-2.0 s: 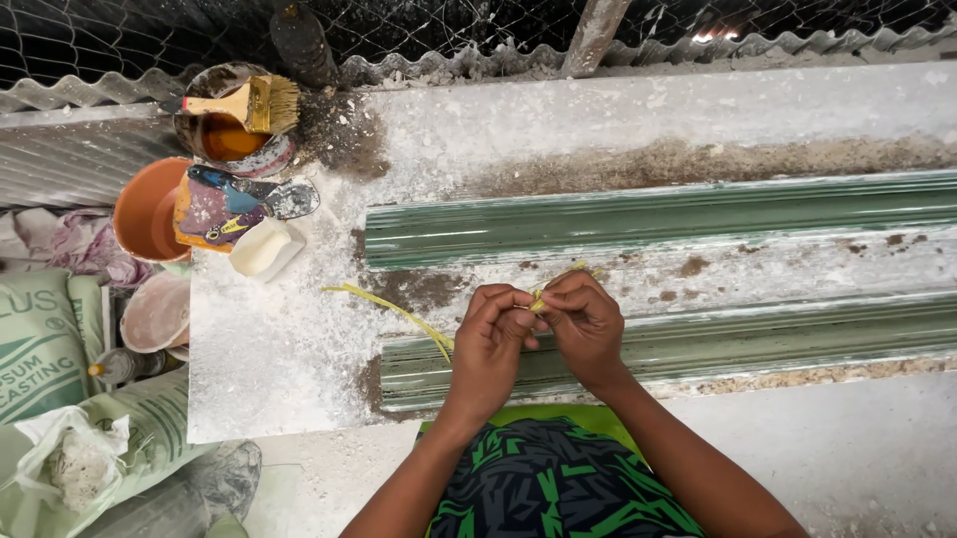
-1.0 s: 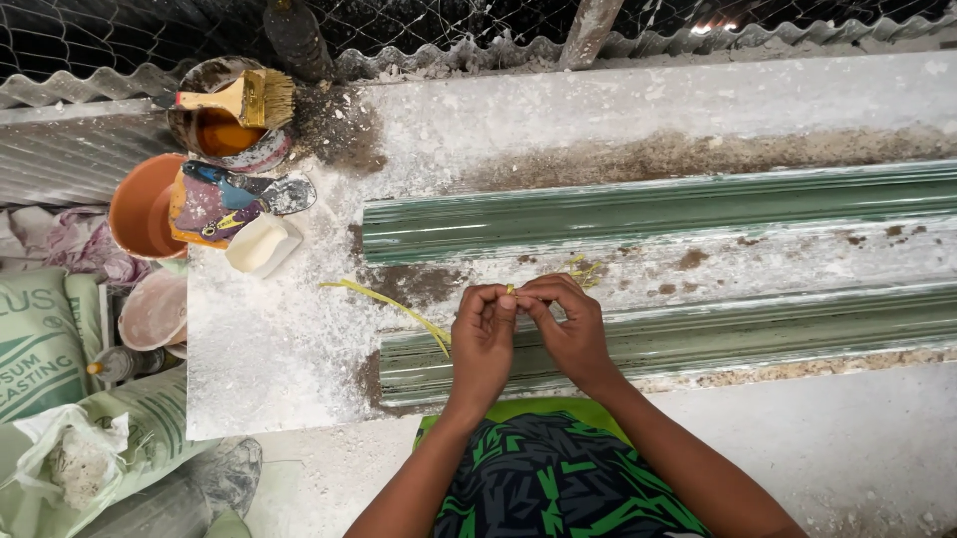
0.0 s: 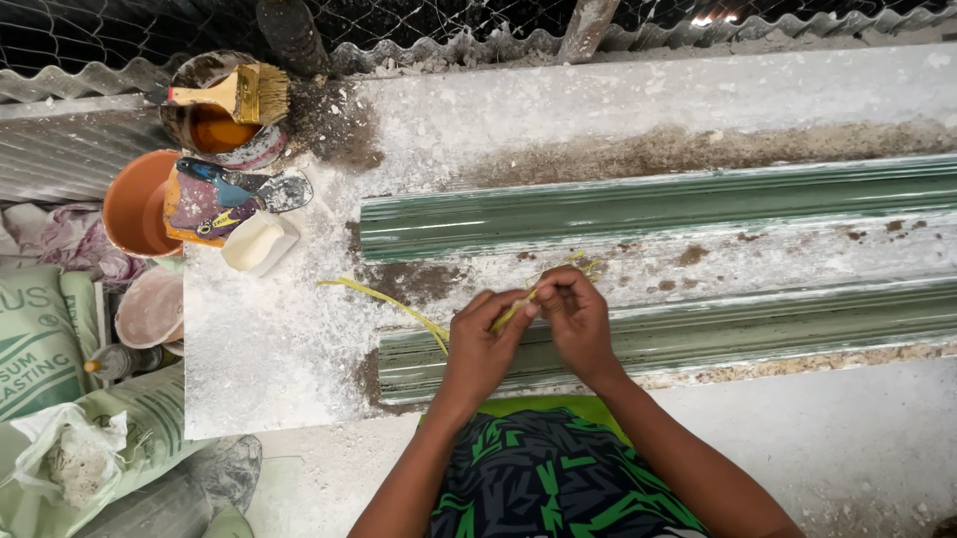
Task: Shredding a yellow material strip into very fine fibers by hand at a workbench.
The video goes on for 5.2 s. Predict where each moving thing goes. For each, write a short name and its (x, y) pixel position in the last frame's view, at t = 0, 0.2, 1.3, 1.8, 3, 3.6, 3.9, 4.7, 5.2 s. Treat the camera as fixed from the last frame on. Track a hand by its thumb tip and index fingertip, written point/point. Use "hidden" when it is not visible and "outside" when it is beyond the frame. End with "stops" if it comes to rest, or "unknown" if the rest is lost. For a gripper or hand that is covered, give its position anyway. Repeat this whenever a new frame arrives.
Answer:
yellow fibrous strip: (517, 305) (531, 293) (521, 302) (524, 307) (500, 320) (556, 319) (523, 322) (550, 287) (543, 288)
left hand: (529, 303)/(525, 293) (525, 312)/(519, 296) (497, 326)/(505, 336) (495, 330)/(519, 334) (490, 283)/(479, 291) (551, 337)/(536, 343) (508, 286)/(495, 294) (517, 296)/(522, 298) (420, 328)/(431, 310)
right hand: (539, 293)/(539, 290) (555, 281)/(552, 278) (541, 302)/(533, 310) (560, 290)/(552, 285) (524, 359)/(539, 355) (582, 307)/(584, 308) (544, 348)/(555, 347) (593, 284)/(588, 279) (584, 302)/(576, 296)

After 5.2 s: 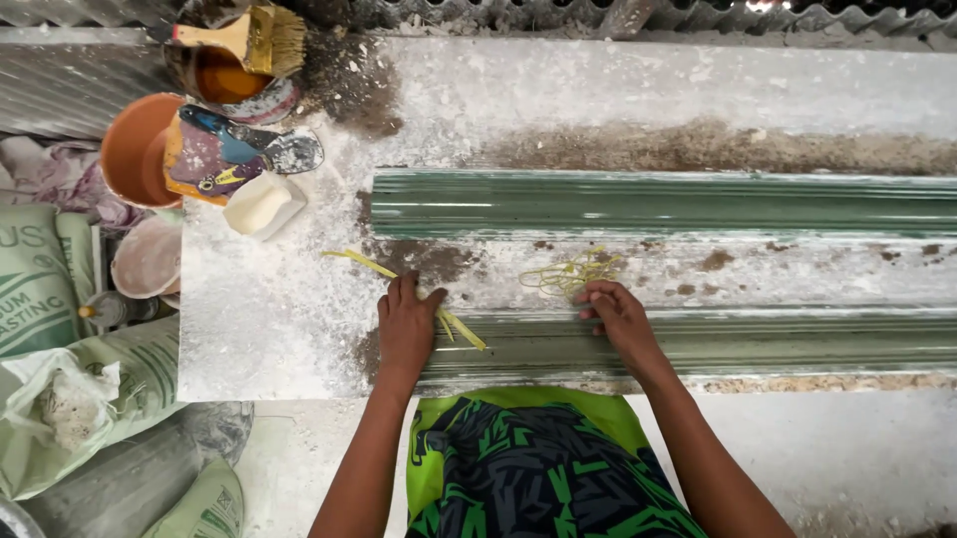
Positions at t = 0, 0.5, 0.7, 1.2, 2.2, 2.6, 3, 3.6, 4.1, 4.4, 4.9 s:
yellow fibrous strip: (419, 296) (452, 291) (537, 323) (560, 298) (582, 324) (574, 337) (653, 320) (695, 331) (661, 374) (662, 390) (625, 383)
left hand: (426, 308)/(439, 290) (453, 297)/(456, 288) (534, 324)/(536, 307) (536, 308)/(548, 305) (541, 310)/(538, 304) (522, 341)/(541, 322) (547, 307)/(547, 303) (586, 333)/(588, 325) (611, 394)/(624, 385) (628, 406)/(632, 403) (612, 414)/(625, 402)
right hand: (599, 294)/(590, 287) (563, 305)/(551, 301) (531, 311)/(502, 337) (576, 276)/(560, 291) (564, 279)/(541, 287) (552, 323)/(546, 322) (573, 305)/(553, 282) (589, 298)/(569, 305) (601, 358)/(599, 358) (605, 384)/(616, 374) (604, 386)/(600, 376)

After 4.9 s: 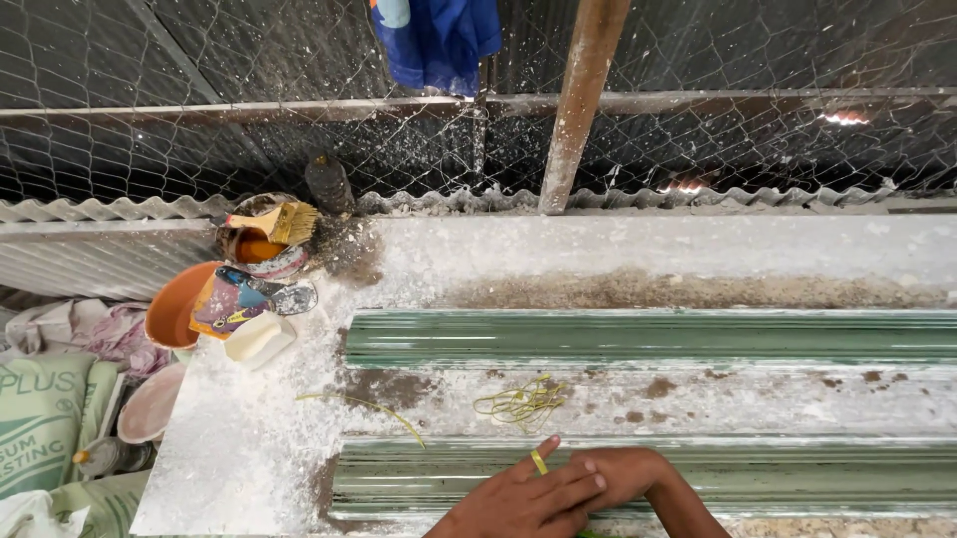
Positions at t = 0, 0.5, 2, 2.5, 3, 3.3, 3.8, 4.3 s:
yellow fibrous strip: (540, 463) (532, 415) (539, 422) (529, 405) (533, 423) (549, 410) (550, 406) (557, 425)
left hand: (566, 529)/(577, 516) (534, 413)/(537, 421) (539, 421)/(535, 423) (527, 411)/(527, 416) (546, 422)/(543, 416) (547, 418)/(546, 401) (530, 408)/(541, 409) (550, 445)/(544, 459)
right hand: (581, 521)/(579, 509) (538, 417)/(543, 417) (542, 417)/(541, 408) (537, 422)/(537, 412) (556, 417)/(554, 408) (559, 415)/(558, 409) (554, 416)/(544, 415) (583, 430)/(580, 441)

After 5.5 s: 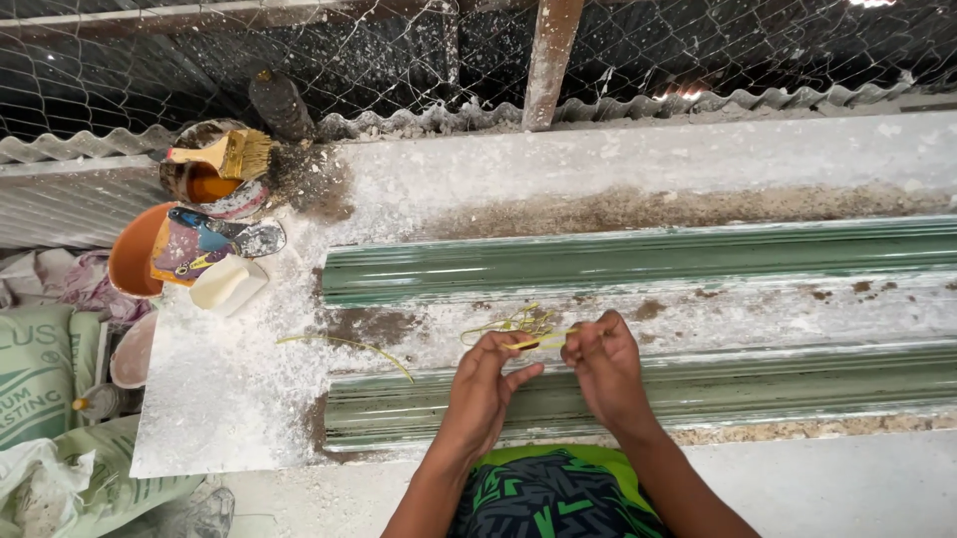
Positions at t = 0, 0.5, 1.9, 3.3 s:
yellow fibrous strip: (541, 341) (544, 354) (492, 349) (502, 329)
left hand: (503, 346)/(516, 349) (538, 360)/(526, 366) (473, 327)/(462, 320) (465, 332)/(465, 335)
right hand: (580, 337)/(586, 339) (571, 329)/(571, 335) (524, 380)/(530, 379) (543, 320)/(542, 305)

